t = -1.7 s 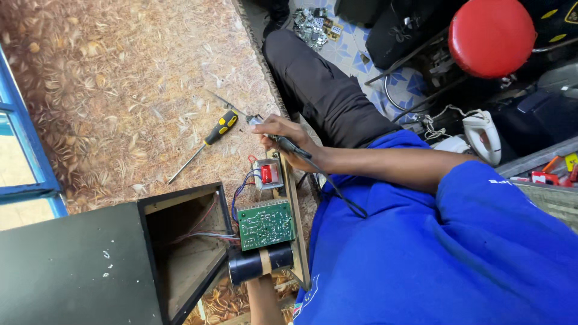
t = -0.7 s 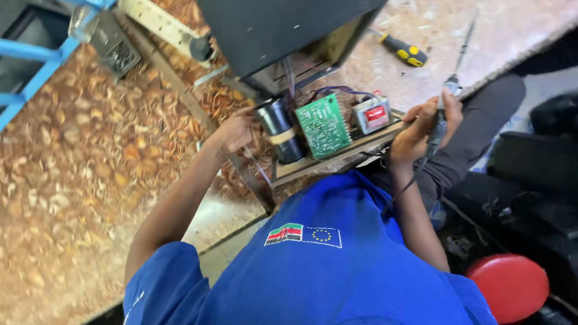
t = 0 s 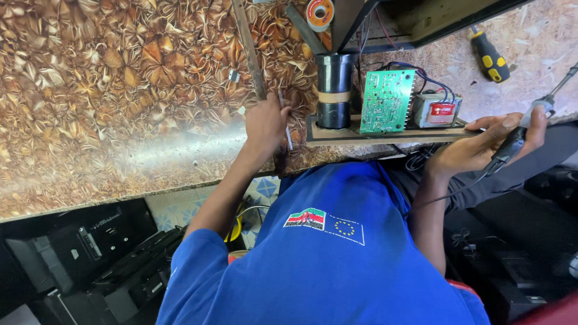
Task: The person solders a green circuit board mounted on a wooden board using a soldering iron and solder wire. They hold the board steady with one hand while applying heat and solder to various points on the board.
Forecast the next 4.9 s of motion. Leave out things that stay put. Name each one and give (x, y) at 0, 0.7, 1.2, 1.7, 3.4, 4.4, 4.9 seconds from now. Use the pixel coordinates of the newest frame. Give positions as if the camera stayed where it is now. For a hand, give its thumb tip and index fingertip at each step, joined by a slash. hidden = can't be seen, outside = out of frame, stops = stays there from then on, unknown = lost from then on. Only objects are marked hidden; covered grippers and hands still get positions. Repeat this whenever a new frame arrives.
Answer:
soldering iron with grey and black handle: (542, 107) (550, 109) (552, 105) (543, 92) (497, 65) (507, 104) (509, 94)
thin translucent white stick: (284, 119) (298, 99) (409, 188) (410, 176) (391, 166) (375, 116) (385, 112)
left hand: (292, 113)/(274, 113) (292, 82)/(279, 82) (409, 185)/(433, 162) (419, 170)/(433, 154) (403, 165)/(405, 162) (396, 121)/(404, 120) (406, 111)/(411, 117)
right hand: (519, 129)/(537, 116) (520, 132)/(540, 118) (517, 131)/(540, 115) (516, 113)/(533, 104) (540, 113)/(541, 106) (538, 106)/(521, 126) (534, 83)/(531, 97)

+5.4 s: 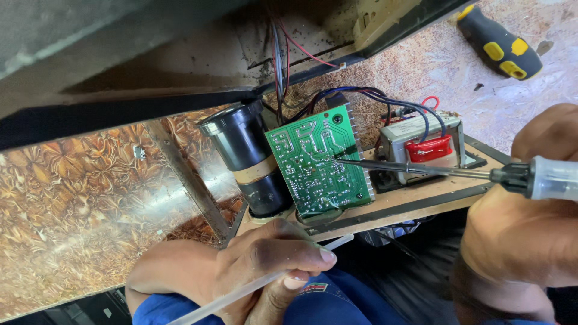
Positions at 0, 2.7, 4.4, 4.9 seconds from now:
soldering iron with grey and black handle: (523, 178) (513, 192) (511, 196) (520, 200)
left hand: (295, 275)/(326, 261) (287, 270)/(312, 259) (292, 278)/(316, 267) (291, 277)/(315, 268)
right hand: outside/(572, 158) outside/(538, 218) outside/(533, 216) outside/(531, 217)

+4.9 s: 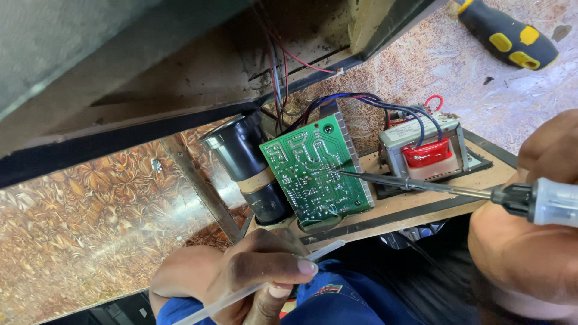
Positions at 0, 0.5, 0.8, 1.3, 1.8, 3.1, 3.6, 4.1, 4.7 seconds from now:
soldering iron with grey and black handle: (525, 200) (520, 202) (518, 201) (517, 196) (518, 192) (520, 190) (522, 191) (518, 185) (521, 189)
left hand: (281, 282)/(307, 272) (281, 282)/(306, 273) (279, 285)/(305, 273) (281, 284)/(307, 273) (286, 281)/(310, 271) (290, 282)/(317, 265) (290, 281)/(320, 266) (294, 278)/(323, 269) (297, 277)/(327, 267)
right hand: outside/(542, 217) (548, 167)/(548, 212) outside/(535, 221) outside/(535, 211) (556, 185)/(549, 214) outside/(543, 206) outside/(549, 210) (567, 173)/(548, 175) outside/(564, 211)

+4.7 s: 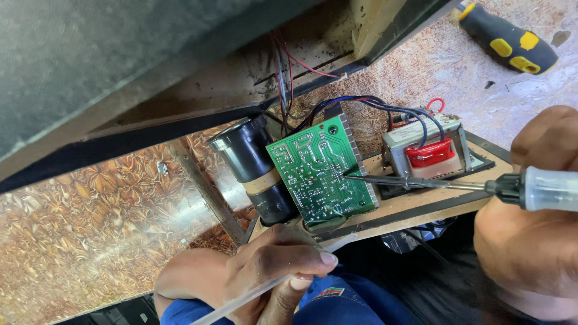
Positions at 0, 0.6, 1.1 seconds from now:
soldering iron with grey and black handle: (517, 188) (516, 186) (508, 179)
thin translucent white stick: (262, 288) (254, 293) (278, 279)
left hand: (302, 273)/(330, 264) (301, 281)/(328, 267) (306, 252)/(311, 241)
right hand: outside/(559, 210) outside/(573, 209) outside

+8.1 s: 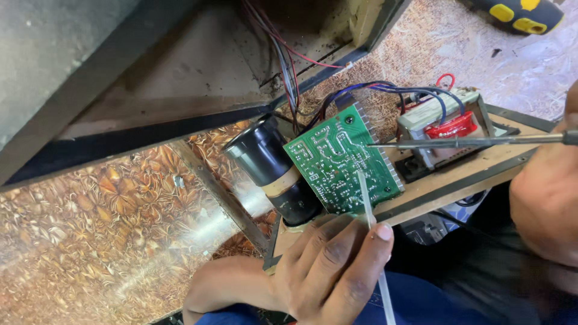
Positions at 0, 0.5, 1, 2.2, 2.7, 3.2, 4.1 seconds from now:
soldering iron with grey and black handle: (571, 137) outside outside (576, 160) outside outside (577, 157)
thin translucent white stick: (379, 262) (372, 284) (370, 260) (367, 261) (369, 261) (371, 262) (374, 261)
left hand: (387, 235)/(386, 236) (372, 254)/(384, 241) (361, 253)/(379, 242) (377, 237)/(375, 242) (378, 242)/(374, 241) (380, 241)/(377, 240) (385, 242)/(381, 240)
right hand: (577, 113)/(551, 185) outside outside outside/(573, 119) outside/(567, 130) outside/(576, 161) outside/(574, 157)

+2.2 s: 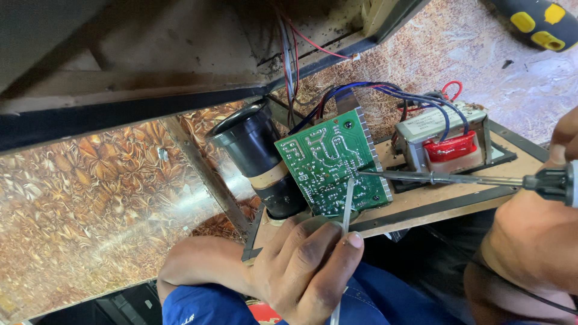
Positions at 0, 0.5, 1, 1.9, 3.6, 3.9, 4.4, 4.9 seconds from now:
thin translucent white stick: (341, 262) (343, 262) (345, 264) (348, 263) (351, 265) (352, 265) (351, 266) (354, 270)
left hand: (354, 239)/(351, 245) (354, 244)/(351, 244) (357, 243)/(354, 243) (362, 245)/(357, 244) (362, 244)/(360, 245) (363, 245)/(362, 244) (365, 244)/(363, 245) (368, 248)/(363, 250)
right hand: outside/(565, 142) (575, 159)/(556, 151) (577, 157)/(559, 187) outside/(558, 183) (572, 138)/(556, 192) (561, 133)/(553, 180) (529, 167)/(550, 183) (558, 172)/(564, 208)

